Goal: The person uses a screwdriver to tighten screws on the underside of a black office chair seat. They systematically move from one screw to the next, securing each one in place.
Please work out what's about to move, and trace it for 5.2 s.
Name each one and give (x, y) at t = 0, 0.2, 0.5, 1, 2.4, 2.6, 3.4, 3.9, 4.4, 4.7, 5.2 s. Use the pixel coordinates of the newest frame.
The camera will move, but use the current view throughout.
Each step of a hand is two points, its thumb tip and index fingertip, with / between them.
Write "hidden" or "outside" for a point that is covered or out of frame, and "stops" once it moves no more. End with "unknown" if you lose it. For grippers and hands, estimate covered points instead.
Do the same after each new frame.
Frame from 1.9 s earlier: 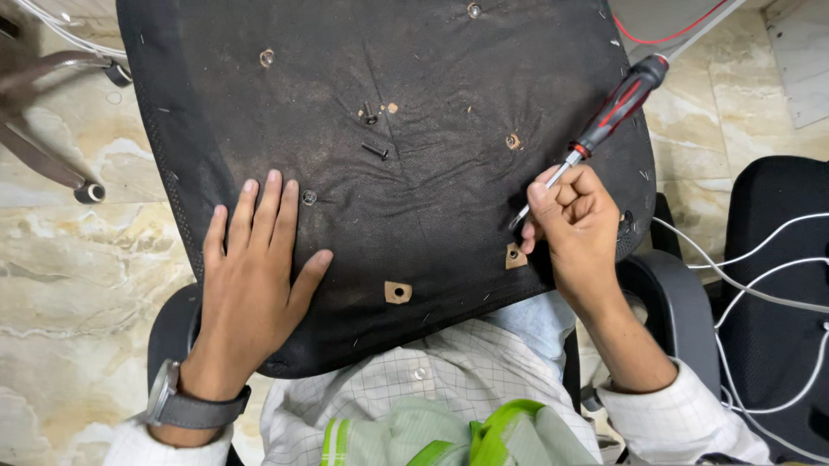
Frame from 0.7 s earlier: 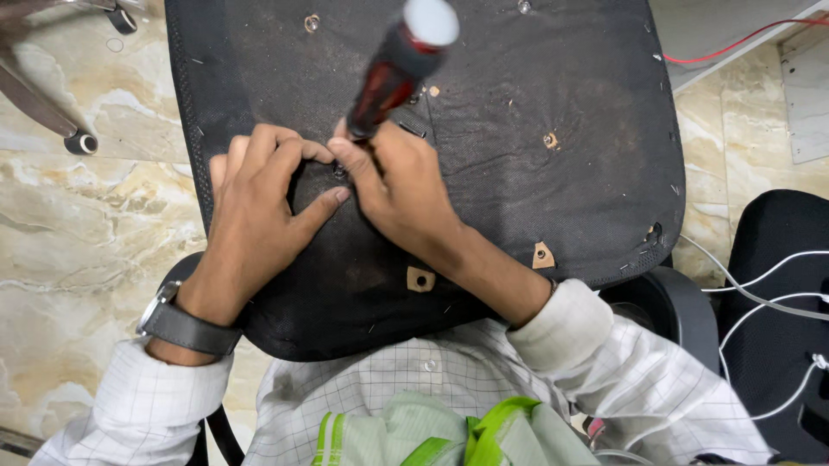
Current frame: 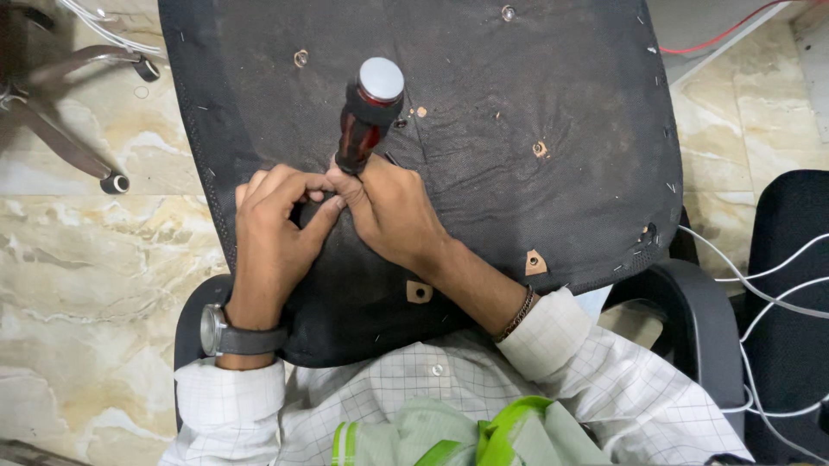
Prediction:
red and black screwdriver: (358, 140) (365, 135) (354, 140) (305, 177) (318, 151) (290, 152) (311, 140) (335, 137) (323, 148) (308, 152) (332, 122)
left hand: (343, 204)/(330, 183) (344, 205)/(330, 183) (341, 207)/(329, 188) (338, 206)/(322, 194) (337, 206)/(316, 181) (338, 205)/(321, 185) (342, 206)/(325, 187) (349, 235)/(332, 190) (347, 231)/(325, 188) stops
right hand: (336, 171)/(338, 168) (338, 168)/(339, 169) (335, 171)/(339, 170) (323, 198)/(331, 181) (324, 190)/(332, 188) (320, 195)/(326, 187) (324, 193)/(330, 181) (329, 184)/(340, 179) (327, 191)/(333, 187) (322, 195)/(325, 181) (332, 179)/(326, 174)

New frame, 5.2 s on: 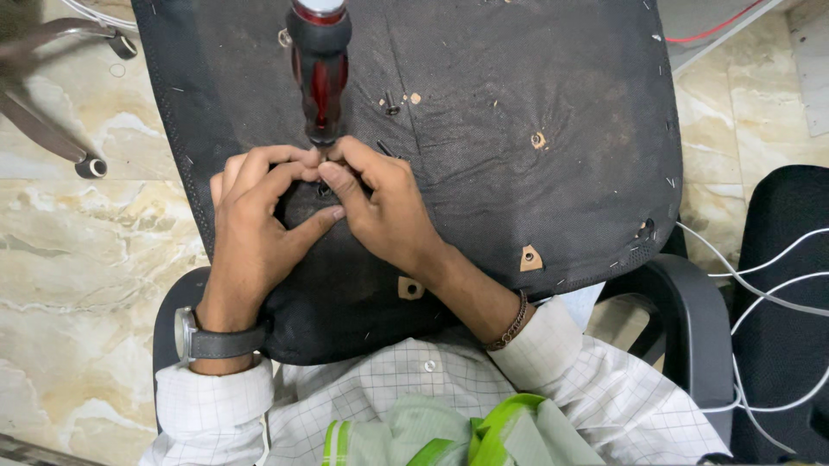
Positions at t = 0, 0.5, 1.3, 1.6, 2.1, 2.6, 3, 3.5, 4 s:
red and black screwdriver: (323, 109) (282, 159) (291, 135) (307, 122) (347, 114) (248, 79) (271, 91) (269, 115) (283, 114)
left hand: (335, 218)/(316, 176) (330, 216)/(312, 176) (333, 217)/(311, 178) (335, 215)/(315, 174) (329, 196)/(317, 169) (335, 201)/(324, 183) (335, 204)/(328, 191) (319, 184)/(315, 170) (311, 181)/(313, 149)
right hand: (322, 169)/(316, 163) (310, 187)/(323, 184) (313, 186)/(324, 177) (319, 177)/(317, 176) (319, 172)/(312, 163) (331, 148)/(328, 165) (325, 152)/(323, 167) (322, 167)/(339, 194) (335, 148)/(344, 187)

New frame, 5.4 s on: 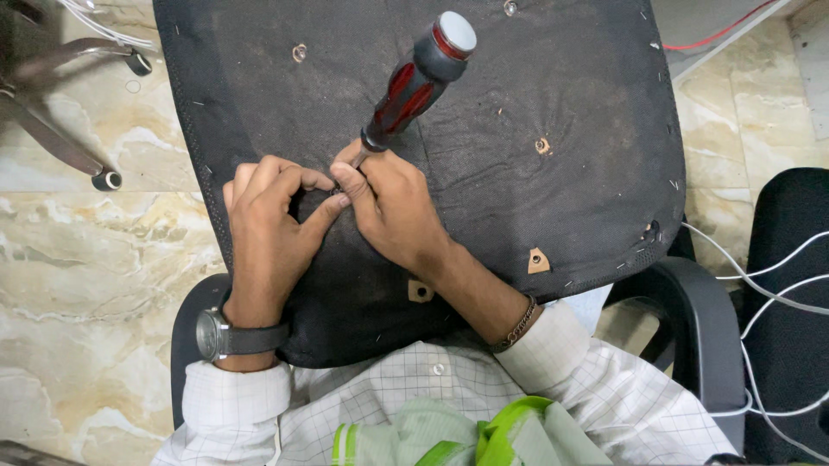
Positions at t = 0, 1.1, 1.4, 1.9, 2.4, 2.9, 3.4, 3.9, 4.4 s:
red and black screwdriver: (389, 119) (353, 173) (336, 197) (341, 189) (318, 188) (309, 152) (336, 169) (297, 173) (315, 168)
right hand: (336, 170)/(340, 176) (320, 206)/(339, 186) (332, 202)/(342, 194) (323, 202)/(338, 189) (331, 201)/(333, 186) (329, 190)/(325, 179) (324, 198)/(326, 184) stops

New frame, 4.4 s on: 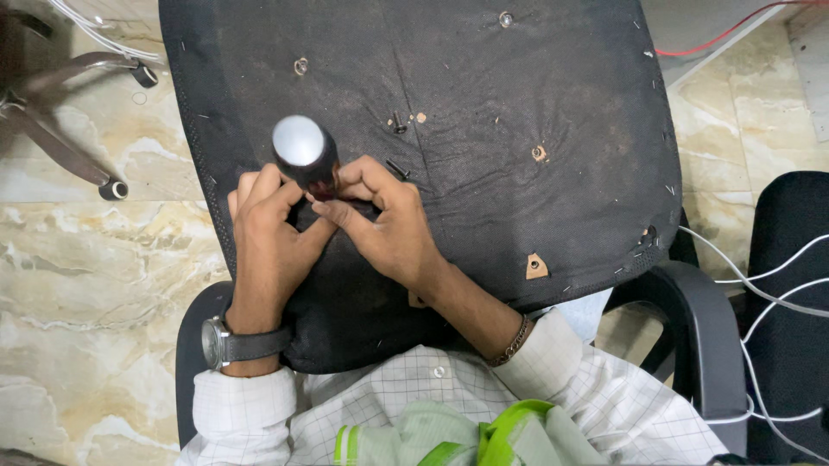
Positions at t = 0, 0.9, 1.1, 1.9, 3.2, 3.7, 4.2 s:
red and black screwdriver: (316, 173) (320, 149) (332, 157) (340, 167) (375, 119) (376, 132) (386, 146)
left hand: (337, 209)/(319, 191) (336, 203)/(319, 193) (336, 204)/(318, 192) (339, 208)/(322, 196) (342, 209)/(325, 195) (342, 208)/(319, 201) (378, 199)/(362, 143)
right hand: (322, 204)/(327, 191) (328, 199)/(325, 196) (324, 198)/(329, 183) (330, 201)/(333, 183) (350, 178)/(346, 179) (344, 194)/(349, 200) (388, 211)/(408, 216)

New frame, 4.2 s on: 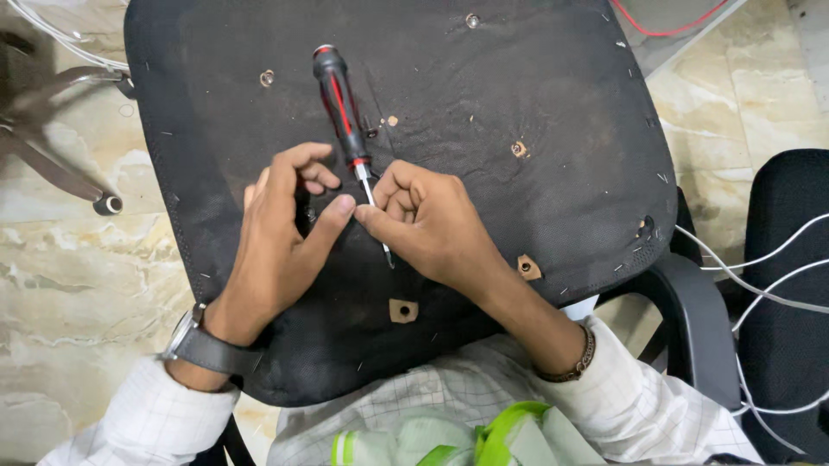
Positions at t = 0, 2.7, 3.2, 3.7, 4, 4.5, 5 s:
red and black screwdriver: (354, 149) (572, 117) (557, 135) (553, 124) (464, 25) (421, 86) (334, 113)
left hand: (351, 201)/(329, 148) (560, 118)/(575, 128) (565, 134)/(568, 96) (556, 113)/(557, 95) (495, 20)/(450, 23) (303, 163)/(280, 124) (306, 213)/(296, 187)

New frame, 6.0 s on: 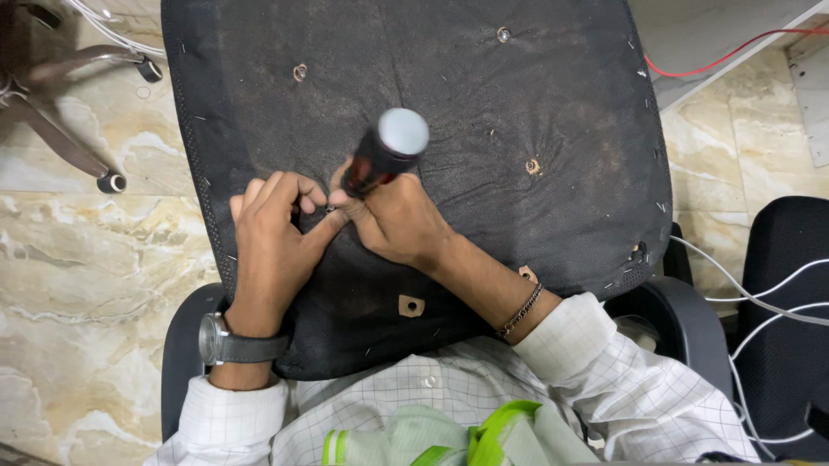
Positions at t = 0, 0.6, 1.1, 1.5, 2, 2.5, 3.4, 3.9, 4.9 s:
red and black screwdriver: (368, 168) (307, 123) (331, 139) (273, 170) (273, 198) (248, 241) (302, 178) (263, 182) (287, 188)
left hand: (346, 215)/(323, 200) (334, 212)/(310, 204) (334, 221)/(315, 209) (333, 219)/(310, 212) (328, 229)/(316, 209) (329, 222)/(313, 208) (329, 215)/(309, 199) (327, 217)/(313, 198) (329, 219)/(312, 205)
right hand: (334, 195)/(336, 190) (303, 169)/(309, 170) (309, 178)/(317, 182) (296, 216)/(320, 200) (316, 220)/(320, 210) (306, 230)/(305, 215) (307, 213)/(330, 210) (306, 217)/(311, 200) (307, 217)/(325, 216)

